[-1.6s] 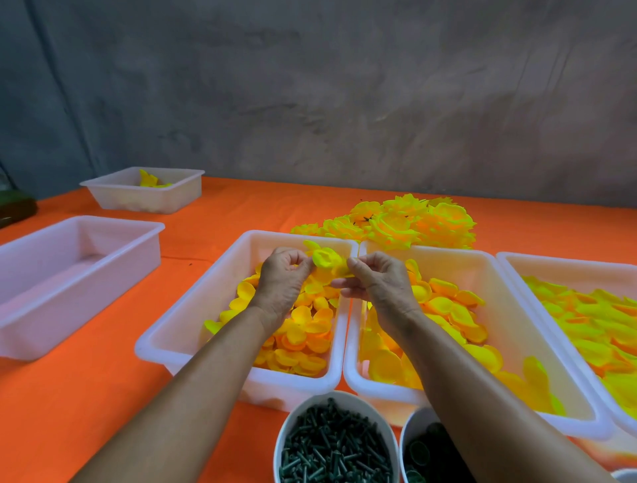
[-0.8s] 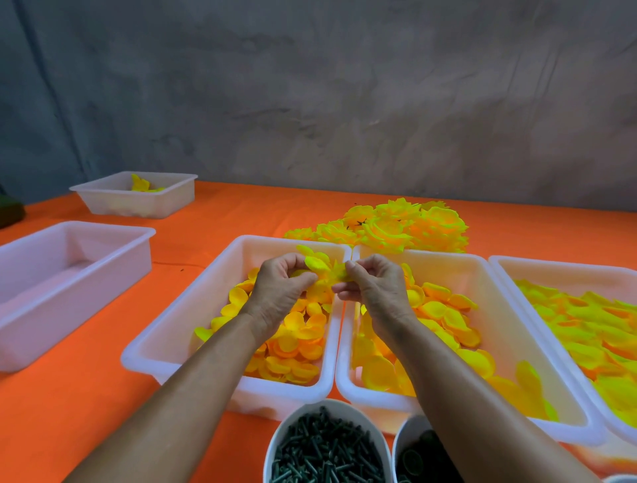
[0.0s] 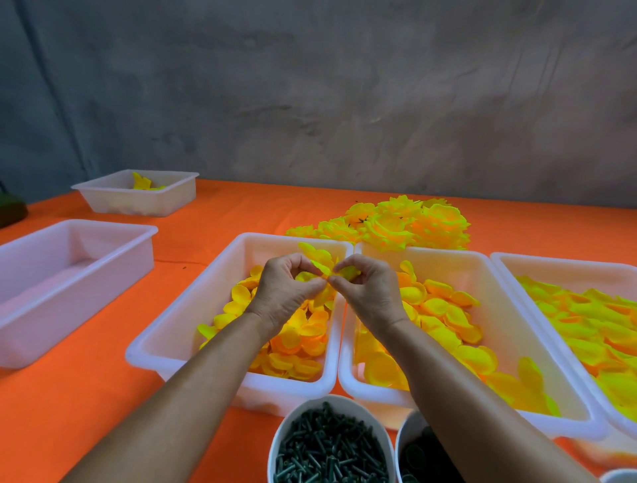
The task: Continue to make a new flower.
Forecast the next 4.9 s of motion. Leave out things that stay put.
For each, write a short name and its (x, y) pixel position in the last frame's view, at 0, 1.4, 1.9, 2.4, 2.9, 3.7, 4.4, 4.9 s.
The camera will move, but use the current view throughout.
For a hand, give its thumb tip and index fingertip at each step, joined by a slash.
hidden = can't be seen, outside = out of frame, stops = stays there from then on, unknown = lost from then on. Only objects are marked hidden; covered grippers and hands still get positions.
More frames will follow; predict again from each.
small yellow fabric petal piece: (326, 266) (327, 264) (328, 265) (324, 264) (333, 274) (341, 270) (360, 270) (341, 268)
small yellow fabric petal piece: hidden hidden hidden hidden (319, 270) (297, 251) (290, 259) hidden
left hand: (323, 280)/(322, 274) (313, 263)/(310, 270) (329, 279)/(326, 279) (330, 271)/(328, 278) (330, 281)/(334, 284) (304, 249)/(304, 258) (293, 258)/(290, 272) (300, 287)/(286, 267)
right hand: (328, 277)/(331, 274) (341, 268)/(340, 267) (342, 269)/(340, 268) (332, 271)/(333, 280) (338, 278)/(337, 271) (350, 263)/(347, 262) (371, 261)/(367, 259) (341, 261)/(344, 263)

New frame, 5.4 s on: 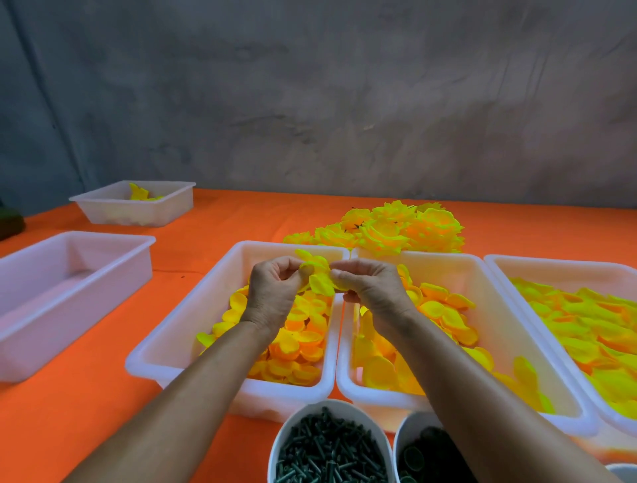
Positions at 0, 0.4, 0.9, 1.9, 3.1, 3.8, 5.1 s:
large yellow four-lobed petal piece: hidden hidden hidden (403, 327) (423, 302) (425, 290) (417, 301)
left hand: (312, 265)/(315, 269) (306, 267)/(311, 274) (293, 300)/(292, 310) (312, 285)/(315, 285) (400, 285)/(401, 284) (423, 298)/(405, 288) (404, 279)/(411, 285)
right hand: (328, 272)/(328, 268) (345, 252)/(341, 261) (434, 312)/(433, 313) (421, 312)/(428, 316) (436, 280)/(429, 293) (439, 287)/(437, 292) (428, 289)/(432, 283)

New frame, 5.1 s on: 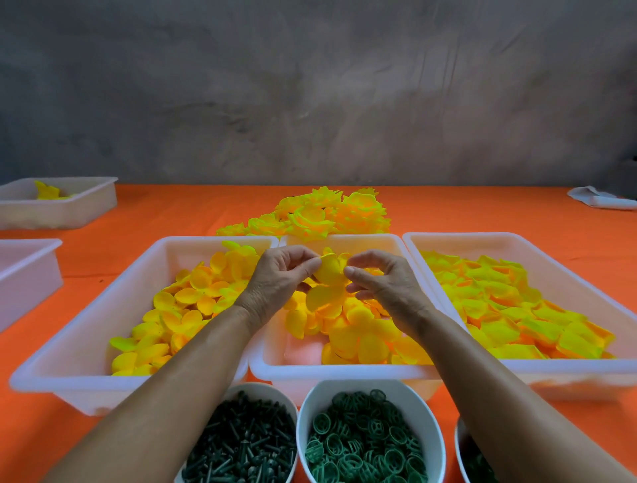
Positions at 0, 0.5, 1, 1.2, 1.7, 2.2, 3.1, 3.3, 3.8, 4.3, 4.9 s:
large yellow four-lobed petal piece: (331, 280) (327, 287) (315, 284) (317, 282) (316, 284) (327, 277) (331, 273) (331, 273) (328, 280) (340, 275) (372, 262)
left hand: (319, 260)/(324, 265) (314, 253)/(321, 261) (302, 244)/(304, 261) (305, 245)/(303, 265) (304, 246)/(304, 264) (317, 251)/(318, 240) (343, 285)/(328, 269) (341, 286)/(327, 268) (340, 282)/(327, 275) (327, 277)/(320, 281) (301, 268)/(292, 270)
right hand: (342, 268)/(345, 262) (339, 271)/(339, 263) (336, 281)/(338, 291) (344, 266)/(339, 273) (340, 276)/(336, 282) (354, 257)/(350, 267) (340, 273)/(336, 282) (341, 274)/(336, 282) (329, 292)/(327, 297) (347, 271)/(345, 277) (400, 256)/(394, 262)

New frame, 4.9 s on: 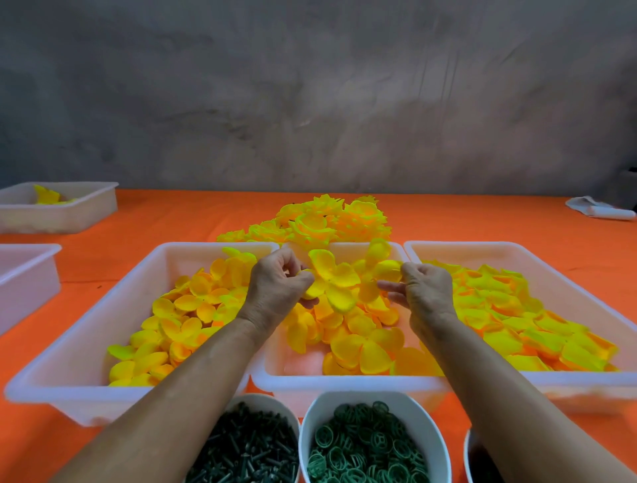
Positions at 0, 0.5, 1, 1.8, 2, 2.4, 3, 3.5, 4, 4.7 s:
large yellow four-lobed petal piece: (329, 280) (322, 335) (316, 348) stops
large yellow four-lobed petal piece: (374, 271) (364, 261) (338, 281) (347, 284) (336, 275) (339, 286) (335, 280) (342, 280) (341, 289) (342, 283)
left hand: (303, 276)/(294, 278) (325, 309)/(337, 295) (340, 282)/(334, 262) (344, 292)/(343, 277) (333, 291)/(331, 275) (335, 297)/(338, 286) (334, 287)/(331, 267) (350, 303)/(336, 285) (337, 281)/(336, 289) (324, 271)/(313, 274)
right hand: (402, 265)/(397, 271) (382, 261)/(379, 259) (350, 275)/(349, 281) (358, 261)/(359, 279) (347, 273)/(339, 274) (343, 292)/(347, 294) (340, 288)/(351, 290) (339, 280)/(358, 291) (347, 263)/(352, 291) (343, 268)/(351, 290)

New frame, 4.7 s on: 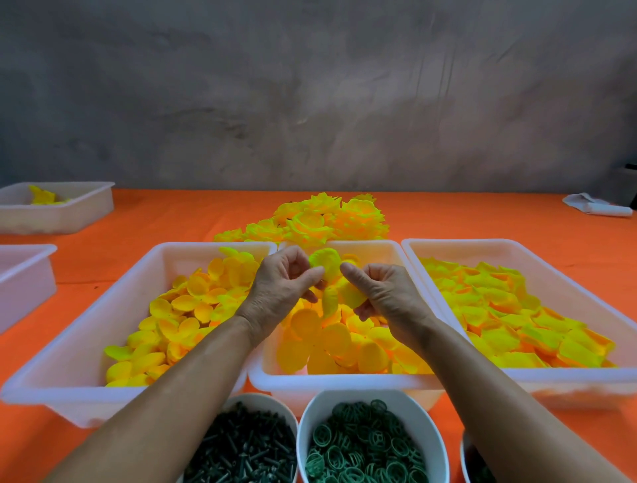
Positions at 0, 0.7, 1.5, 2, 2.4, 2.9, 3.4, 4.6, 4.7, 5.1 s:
large yellow four-lobed petal piece: (325, 271) (307, 269) (328, 305) (346, 347) (346, 347) (346, 347) (346, 347) hidden hidden hidden
large yellow four-lobed petal piece: (339, 282) (362, 272) (370, 260) (336, 273) (330, 269) (339, 267) (335, 268) (344, 287) stops
left hand: (321, 270)/(310, 272) (307, 264)/(302, 253) (331, 271)/(328, 285) (323, 268)/(319, 251) (322, 272)/(317, 262) (328, 277)/(310, 249) (332, 270)/(318, 243) (335, 278)/(332, 285) (328, 274)/(329, 283) (324, 274)/(322, 280)
right hand: (340, 266)/(348, 288) (361, 263)/(357, 267) (371, 257)/(369, 248) (347, 271)/(335, 266) (344, 281)/(345, 280) (343, 275)/(354, 279) (341, 276)/(337, 264) (344, 265)/(348, 286) (344, 266)/(346, 284) (341, 274)/(340, 280)

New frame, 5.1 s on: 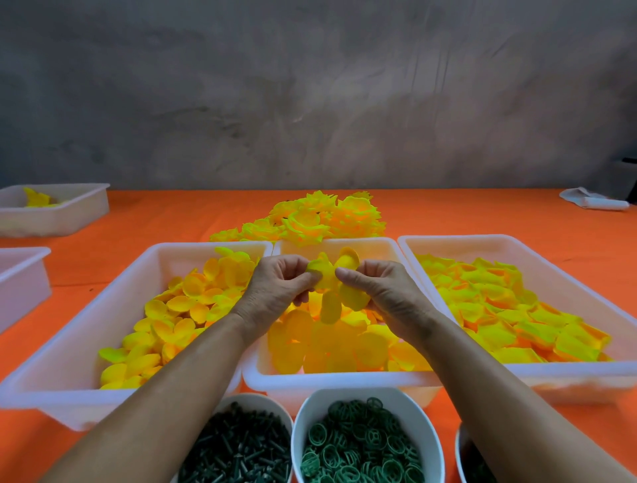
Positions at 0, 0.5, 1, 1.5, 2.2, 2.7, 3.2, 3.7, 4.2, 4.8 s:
large yellow four-lobed petal piece: (337, 282) (329, 279) (332, 287) (336, 280) (348, 274) (350, 272) (359, 269) (360, 280) (365, 282) hidden
large yellow four-lobed petal piece: hidden hidden hidden (313, 273) (315, 268) (306, 258) (298, 256) (297, 262) (310, 259) (321, 268)
left hand: (319, 272)/(317, 278) (311, 265)/(291, 275) (335, 291)/(325, 278) (311, 267)/(306, 271) (311, 264)/(305, 267) (313, 267)/(304, 259) (299, 256)/(301, 258) (300, 251)/(289, 263) (308, 261)/(309, 266) (320, 269)/(322, 279)
right hand: (336, 272)/(335, 278) (333, 277)/(329, 278) (329, 275)/(328, 289) (334, 275)/(330, 276) (356, 260)/(354, 269) (356, 260)/(351, 265) (363, 260)/(363, 266) (362, 271)/(361, 272) (369, 279)/(367, 250) (384, 285)/(375, 260)

